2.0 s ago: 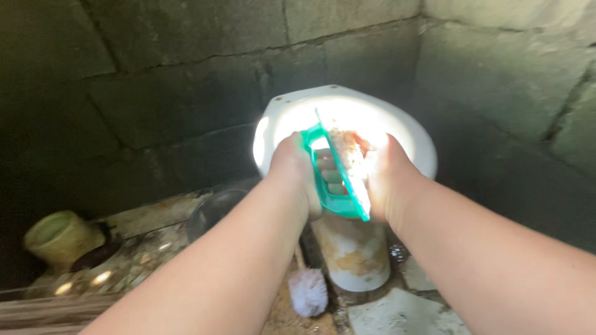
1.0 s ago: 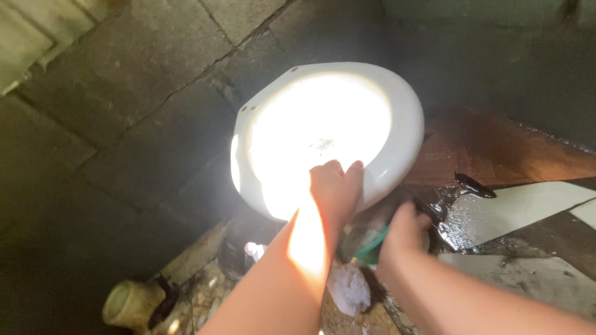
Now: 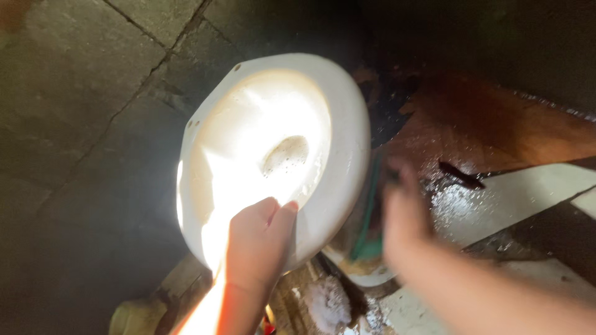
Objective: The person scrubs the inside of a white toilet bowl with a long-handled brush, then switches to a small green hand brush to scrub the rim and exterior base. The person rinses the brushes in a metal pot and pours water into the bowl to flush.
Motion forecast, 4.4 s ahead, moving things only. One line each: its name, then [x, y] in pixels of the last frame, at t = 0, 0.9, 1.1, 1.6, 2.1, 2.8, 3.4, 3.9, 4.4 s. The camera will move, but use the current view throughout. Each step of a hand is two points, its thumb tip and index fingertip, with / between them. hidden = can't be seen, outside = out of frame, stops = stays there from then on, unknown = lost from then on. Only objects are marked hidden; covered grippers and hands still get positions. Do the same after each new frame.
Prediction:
green hand scrub brush: [370, 212] [361, 214] [371, 198] [385, 171] [379, 216] [370, 254] [361, 252] [345, 243] [372, 211]
left hand: [289, 205]/[279, 233] [290, 205]/[282, 228] [287, 203]/[282, 225] [290, 203]/[285, 224] [286, 214]/[279, 241] [284, 218]/[278, 245] [289, 207]/[284, 236] [285, 199]/[286, 216] [291, 193]/[294, 201]
right hand: [384, 177]/[383, 163] [378, 185]/[368, 163] [386, 169]/[372, 143] [398, 150]/[387, 132] [367, 177]/[363, 172] [370, 227]/[363, 214] [362, 210]/[354, 201] [370, 197]/[369, 176] [388, 186]/[383, 170]

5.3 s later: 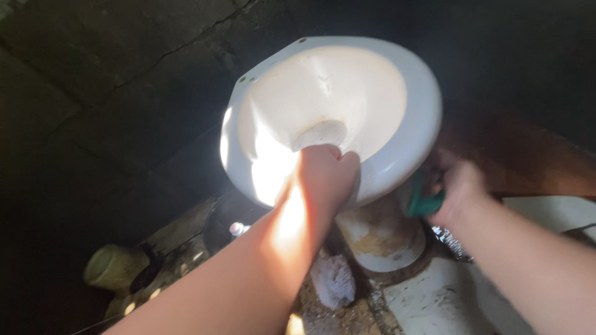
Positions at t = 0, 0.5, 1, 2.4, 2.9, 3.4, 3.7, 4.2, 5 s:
green hand scrub brush: [421, 194] [434, 164] [449, 154] [404, 161] [437, 123] [430, 111] [424, 85] [439, 91] [401, 211]
left hand: [348, 160]/[346, 174] [347, 161]/[346, 177] [352, 169]/[346, 188] [391, 160]/[352, 150] [456, 123]/[421, 113] [444, 107]/[408, 100] [462, 122]/[410, 119] [459, 103]/[418, 101] [438, 118]/[400, 112]
right hand: [437, 153]/[430, 149] [442, 129]/[431, 118] [437, 105]/[424, 97] [403, 123]/[387, 115] [421, 84]/[406, 76] [420, 76]/[404, 65] [420, 59]/[399, 54] [435, 77]/[420, 67] [382, 162]/[374, 158]

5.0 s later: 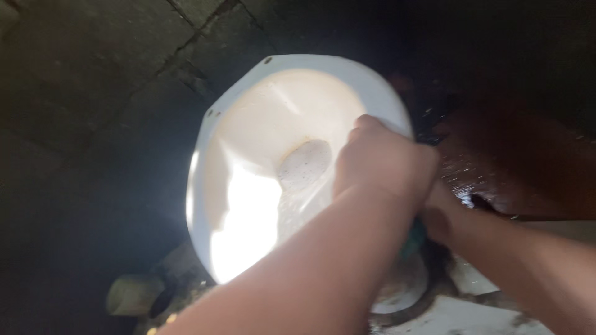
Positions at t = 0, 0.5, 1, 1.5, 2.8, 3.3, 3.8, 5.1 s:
green hand scrub brush: [413, 237] [428, 147] [438, 131] [356, 218] [316, 262] [360, 302] [377, 295] [396, 276]
left hand: [425, 149]/[381, 138] [413, 143]/[372, 139] [330, 205]/[337, 203] [247, 242]/[259, 237] [276, 248]/[303, 244] [326, 292]/[346, 284] [358, 303]/[362, 295] [272, 212]/[261, 199]
right hand: [383, 182]/[377, 173] [414, 118]/[393, 104] [440, 95]/[418, 68] [341, 188]/[329, 154] [346, 243]/[364, 221] [384, 273]/[390, 275] [395, 287]/[365, 270] [441, 254]/[423, 252]

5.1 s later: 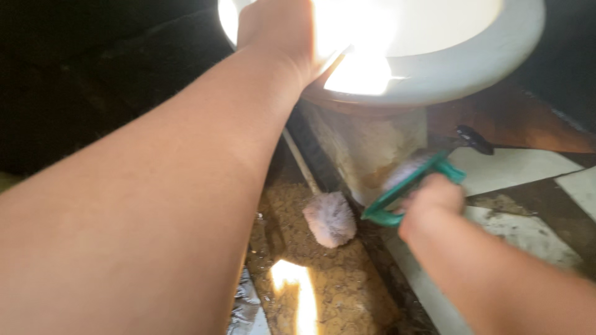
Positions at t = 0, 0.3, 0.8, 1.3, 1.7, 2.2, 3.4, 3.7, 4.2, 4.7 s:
green hand scrub brush: [410, 186] [482, 164] [451, 171] [439, 183] [434, 194] [410, 207] [370, 172] [402, 167] [415, 174] [426, 180]
left hand: [355, 34]/[330, 26] [371, 25]/[345, 25] [352, 33]/[326, 33] [346, 42]/[319, 41] [348, 43]/[320, 41] [339, 37]/[314, 37] [364, 23]/[331, 24] [360, 24]/[336, 23] [342, 19]/[330, 23] [353, 17]/[328, 23]
right hand: [476, 152]/[446, 159] [474, 151]/[447, 160] [477, 156]/[453, 168] [474, 147]/[459, 153] [475, 151]/[454, 157] [463, 181]/[439, 177] [381, 183]/[381, 169] [382, 186]/[367, 178] [386, 192]/[384, 187] [396, 198]/[396, 192]

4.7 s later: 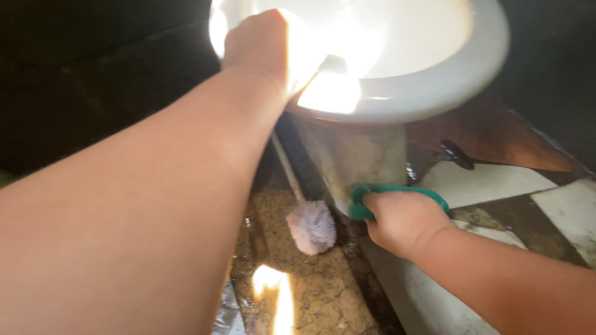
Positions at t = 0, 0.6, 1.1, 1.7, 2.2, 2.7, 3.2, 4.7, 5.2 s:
green hand scrub brush: [395, 197] [380, 148] [423, 163] [354, 162] [390, 145] [409, 133] [435, 114] [413, 168] [410, 150]
left hand: [325, 51]/[303, 53] [288, 54]/[278, 50] [300, 62]/[291, 59] [287, 52]/[282, 57] [301, 49]/[293, 63] [301, 50]/[295, 63] [302, 51]/[294, 66] [303, 59]/[295, 74] [294, 64]/[289, 75]
right hand: [367, 214]/[369, 208] [374, 184]/[375, 178] [472, 138]/[452, 142] [453, 126]/[401, 120] [470, 129]/[416, 133] [476, 124]/[418, 127] [498, 103]/[447, 107] [425, 118]/[418, 134] [449, 101]/[434, 114]

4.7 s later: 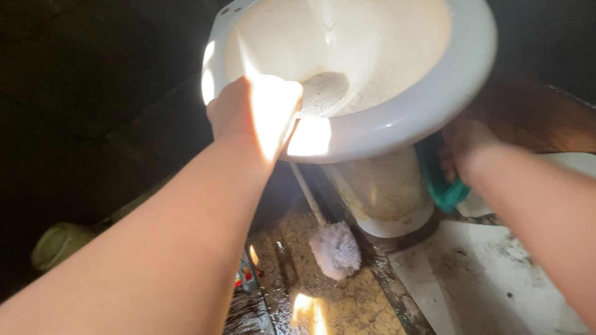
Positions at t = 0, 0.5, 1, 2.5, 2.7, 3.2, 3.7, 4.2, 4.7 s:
green hand scrub brush: [438, 175] [427, 159] [411, 153] [435, 180] [419, 207] [396, 211] [386, 206] [320, 177] [447, 198]
left hand: [293, 97]/[290, 110] [286, 103]/[285, 111] [275, 119]/[278, 119] [288, 95]/[282, 106] [290, 100]/[286, 108] [299, 86]/[290, 97] [303, 81]/[291, 95] [281, 96]/[266, 102] [293, 88]/[278, 97]
right hand: [443, 120]/[438, 138] [464, 101]/[448, 119] [472, 106]/[434, 116] [470, 132]/[452, 165] [474, 172]/[444, 200] [404, 195]/[401, 217] [349, 232]/[360, 226] [270, 209]/[284, 218] [437, 189]/[434, 197]

